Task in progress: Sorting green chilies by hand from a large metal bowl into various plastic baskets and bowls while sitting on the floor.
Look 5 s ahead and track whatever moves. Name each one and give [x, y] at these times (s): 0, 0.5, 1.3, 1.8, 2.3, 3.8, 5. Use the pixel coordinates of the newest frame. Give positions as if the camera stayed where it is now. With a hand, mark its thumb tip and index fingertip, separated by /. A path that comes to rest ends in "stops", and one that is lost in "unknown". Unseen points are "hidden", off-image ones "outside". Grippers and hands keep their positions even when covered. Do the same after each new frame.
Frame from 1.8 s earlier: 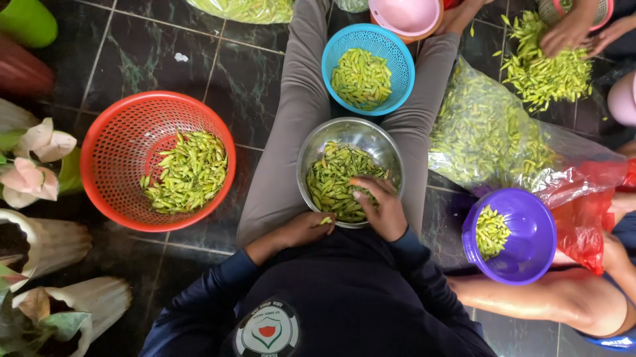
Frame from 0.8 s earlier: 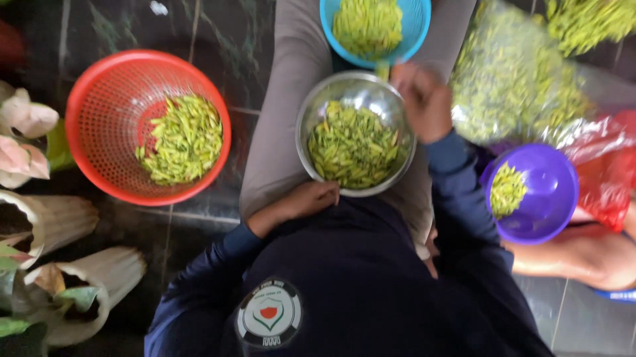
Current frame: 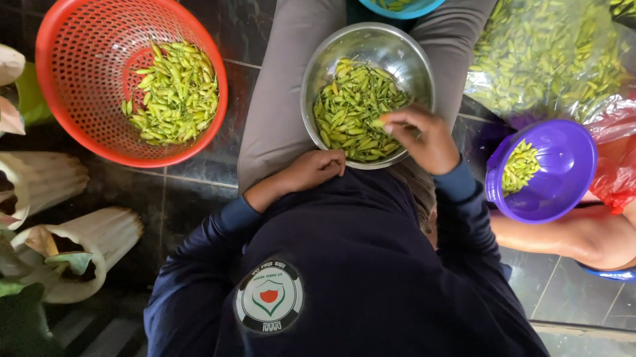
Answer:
green chili: [378, 123] [335, 163] stops
green chili: hidden hidden hidden hidden [407, 123] [339, 167] [338, 166]
left hand: [339, 170]/[342, 173] [337, 170]/[336, 180] [338, 169]/[332, 180] stops
right hand: [383, 127]/[380, 121] [342, 162]/[340, 159] [355, 151]/[355, 144] [399, 120]/[396, 119] [412, 133]/[404, 110] [349, 166]/[361, 161] [354, 88]/[349, 78]

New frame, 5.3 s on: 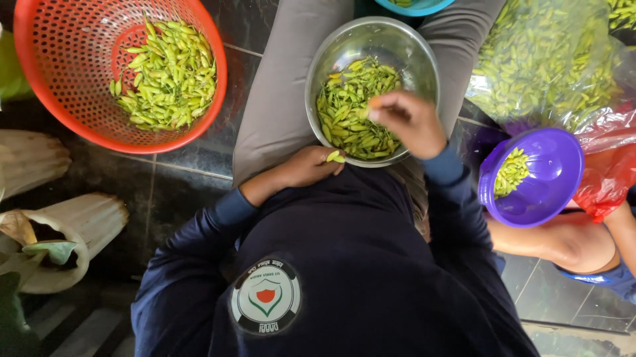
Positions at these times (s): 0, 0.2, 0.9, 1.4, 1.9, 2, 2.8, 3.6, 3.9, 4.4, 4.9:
green chili: [333, 156] [334, 157] [336, 163] stops
green chili: [370, 112] [350, 155] [337, 149] [344, 160] stops
left hand: [338, 162]/[335, 174] [338, 167]/[337, 176] [343, 168]/[342, 163] [340, 166]/[351, 157] [341, 168]/[352, 157] [341, 169]/[351, 159] [343, 167]/[350, 166] [342, 167]/[348, 166] stops
right hand: [368, 114]/[370, 106] [357, 158]/[359, 147] [340, 157]/[346, 149] [355, 161]/[357, 150] [355, 161]/[353, 158] [355, 161]/[353, 156] [353, 164]/[357, 157] [353, 164]/[356, 150] [350, 162]/[355, 158] [352, 162]/[357, 152] [378, 132]/[379, 127]

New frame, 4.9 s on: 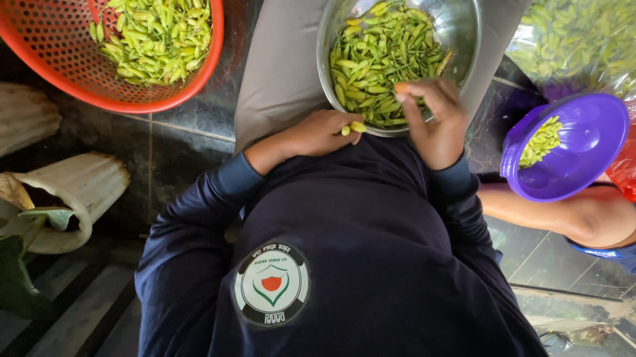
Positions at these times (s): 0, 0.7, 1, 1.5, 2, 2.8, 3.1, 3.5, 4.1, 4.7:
left hand: [352, 129]/[356, 133] [355, 133]/[350, 134] [354, 134]/[351, 139] [351, 136]/[351, 139] [351, 133]/[350, 137] [351, 120]/[354, 121] [350, 114]/[353, 122] [356, 111]/[345, 128] [361, 115]/[347, 130] [360, 122]/[349, 131]
right hand: [399, 91]/[400, 85] [344, 132]/[340, 115] [388, 81]/[391, 73] [356, 70]/[348, 62] [382, 49]/[365, 38] [367, 115]/[360, 111] [364, 107]/[360, 108] [362, 111]/[360, 108] [368, 104]/[377, 94] [359, 123]/[363, 109]

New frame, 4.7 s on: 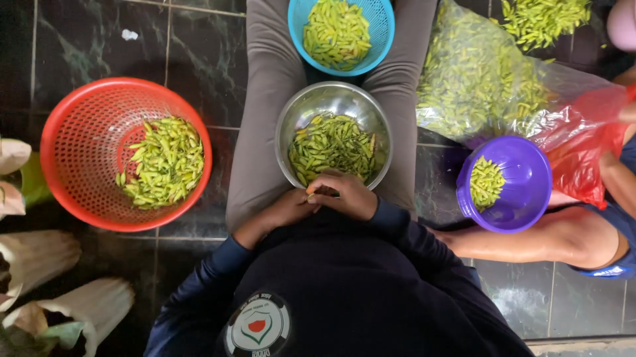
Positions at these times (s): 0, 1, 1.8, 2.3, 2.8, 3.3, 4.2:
right hand: [309, 200]/[310, 191] [355, 147]/[346, 139] [311, 196]/[315, 188] [317, 199]/[320, 192] [349, 136]/[351, 131] [314, 131]/[310, 130] [315, 196]/[315, 185]

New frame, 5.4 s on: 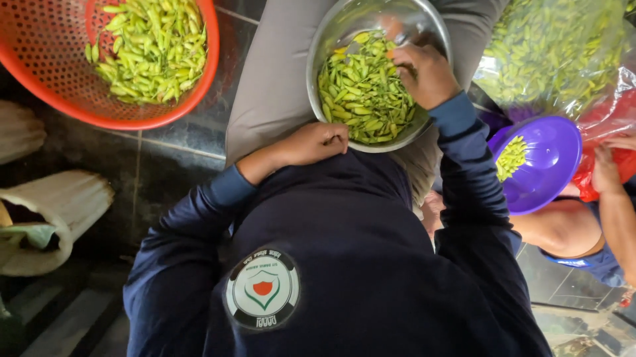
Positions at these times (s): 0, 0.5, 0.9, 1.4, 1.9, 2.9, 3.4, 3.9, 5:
pale green chili: hidden hidden hidden [373, 125] [335, 136] [339, 138] [338, 137] [339, 137] [336, 143]
right hand: [403, 69]/[394, 55] [391, 77]/[380, 50] [402, 113]/[403, 81] [378, 127]/[383, 105] [340, 140]/[345, 122] [421, 94]/[419, 86] [378, 121]/[379, 112] [347, 134]/[349, 129] [375, 125]/[385, 123]

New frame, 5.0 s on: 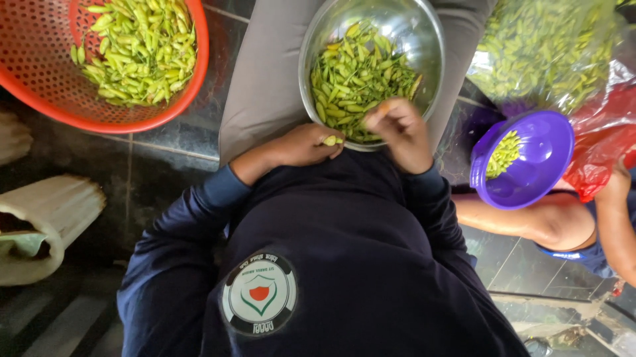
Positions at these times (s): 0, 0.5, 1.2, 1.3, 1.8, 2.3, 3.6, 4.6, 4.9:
right hand: [369, 123]/[379, 119] [389, 85]/[392, 79] [344, 134]/[348, 128] [344, 136]/[347, 130] [352, 141]/[364, 134] [363, 126]/[365, 103] [362, 30]/[357, 22] [334, 136]/[341, 126] [341, 139]/[354, 136]

